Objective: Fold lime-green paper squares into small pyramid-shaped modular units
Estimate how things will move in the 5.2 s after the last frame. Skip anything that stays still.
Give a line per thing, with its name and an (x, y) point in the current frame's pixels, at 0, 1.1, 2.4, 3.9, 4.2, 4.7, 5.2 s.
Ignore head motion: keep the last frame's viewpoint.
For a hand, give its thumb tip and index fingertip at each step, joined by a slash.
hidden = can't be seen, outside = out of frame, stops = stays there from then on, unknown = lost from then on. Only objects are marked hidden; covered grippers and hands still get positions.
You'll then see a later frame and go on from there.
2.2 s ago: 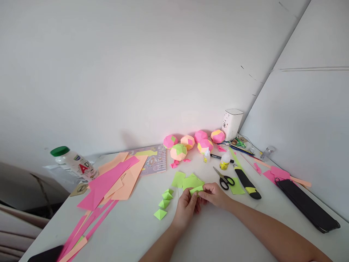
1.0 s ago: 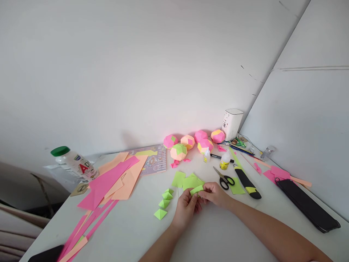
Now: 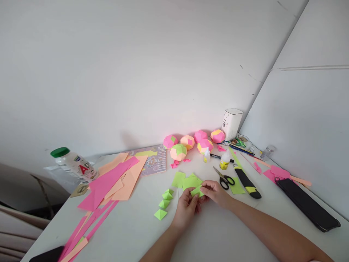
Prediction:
left hand: (200, 193)/(198, 192) (202, 193)/(198, 200) (201, 194)/(198, 201) (200, 192)/(196, 200) (198, 191)/(193, 199) (193, 188)/(197, 195) (196, 191)/(198, 190)
right hand: (200, 188)/(202, 193) (202, 187)/(202, 190) (204, 195)/(205, 194) (204, 191)/(206, 192) (204, 184)/(206, 184) (202, 190)/(202, 188) (202, 190)/(201, 188)

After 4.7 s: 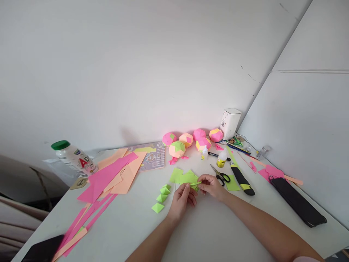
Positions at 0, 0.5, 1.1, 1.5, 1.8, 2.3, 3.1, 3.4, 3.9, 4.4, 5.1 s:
left hand: (190, 183)/(193, 190) (193, 187)/(195, 185) (189, 182)/(191, 187) (189, 182)/(191, 187) (189, 182)/(192, 187) (192, 185)/(194, 188) (197, 187)/(195, 191) stops
right hand: (198, 186)/(199, 184) (198, 186)/(198, 185) (196, 195)/(195, 193) (195, 197)/(192, 188) (195, 193)/(193, 189) (197, 186)/(195, 188) (197, 186)/(198, 188) (197, 186)/(198, 188) (197, 186)/(198, 187) (197, 185)/(195, 175) (197, 185)/(200, 192)

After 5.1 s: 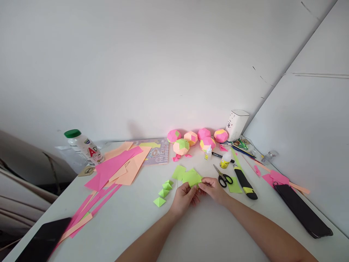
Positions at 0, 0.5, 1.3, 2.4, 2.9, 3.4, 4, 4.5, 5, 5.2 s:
lime-green folded paper square: (195, 180) (195, 181) (195, 183) (193, 182) (198, 182) (196, 182) (196, 182) (199, 185) stops
left hand: (199, 185)/(197, 191) (200, 186)/(198, 191) (201, 188)/(199, 193) (198, 187)/(196, 192) (198, 189)/(194, 192) (199, 184)/(194, 185) (197, 184)/(193, 186) (194, 182)/(192, 182) (197, 186)/(194, 182) (201, 189)/(198, 184)
right hand: (199, 184)/(202, 191) (199, 184)/(202, 192) (199, 185)/(202, 192) (201, 184)/(200, 185) (200, 185)/(202, 189) (199, 187)/(201, 189) (203, 179)/(204, 182) (199, 188)/(200, 189) (197, 192)/(200, 191) (197, 191)/(200, 190)

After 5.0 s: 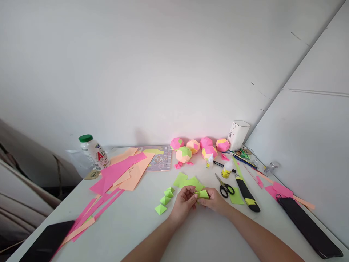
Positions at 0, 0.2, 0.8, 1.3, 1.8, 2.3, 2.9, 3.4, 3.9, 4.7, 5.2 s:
left hand: (199, 194)/(196, 190) (202, 197)/(199, 193) (197, 190)/(195, 196) (194, 188)/(190, 195) (196, 188)/(194, 194) (197, 190)/(196, 195) (197, 190)/(197, 197) (201, 196)/(197, 200) (200, 196)/(197, 200) (199, 193)/(197, 196) (201, 194)/(198, 200)
right hand: (198, 200)/(201, 200) (198, 200)/(201, 199) (201, 192)/(203, 203) (200, 202)/(199, 190) (199, 202)/(195, 191) (200, 198)/(197, 196) (200, 195)/(199, 196) (200, 194)/(201, 196) stops

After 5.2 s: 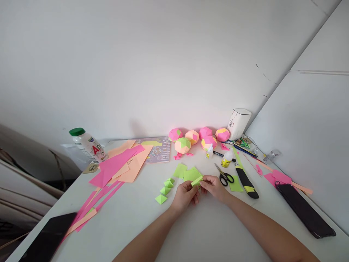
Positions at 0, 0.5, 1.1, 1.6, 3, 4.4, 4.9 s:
left hand: (201, 184)/(198, 190) (201, 185)/(198, 190) (200, 185)/(198, 190) (201, 186)/(198, 191) (200, 192)/(199, 192) (196, 182)/(190, 184) (195, 181)/(188, 182)

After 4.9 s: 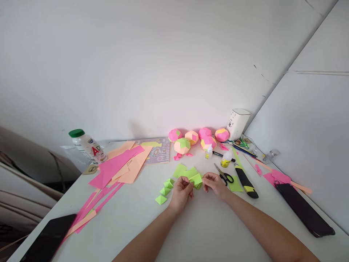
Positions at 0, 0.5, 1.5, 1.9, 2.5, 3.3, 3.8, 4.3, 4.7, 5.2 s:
lime-green folded paper square: (196, 180) (199, 183) (199, 186) stops
left hand: (195, 182)/(188, 183) (197, 183)/(197, 180) (200, 187)/(195, 182) (199, 187)/(199, 179) (200, 187)/(199, 181) (199, 185)/(202, 184) (200, 186)/(203, 186) (200, 186)/(202, 186) (200, 187)/(202, 188) (200, 186)/(200, 189)
right hand: (203, 179)/(205, 184) (201, 183)/(200, 180) (201, 186)/(205, 188) (200, 186)/(203, 189) (201, 185)/(200, 187) (201, 183)/(199, 180) (201, 183)/(201, 182) (201, 183)/(200, 183) (202, 182)/(201, 184) (203, 179)/(202, 184)

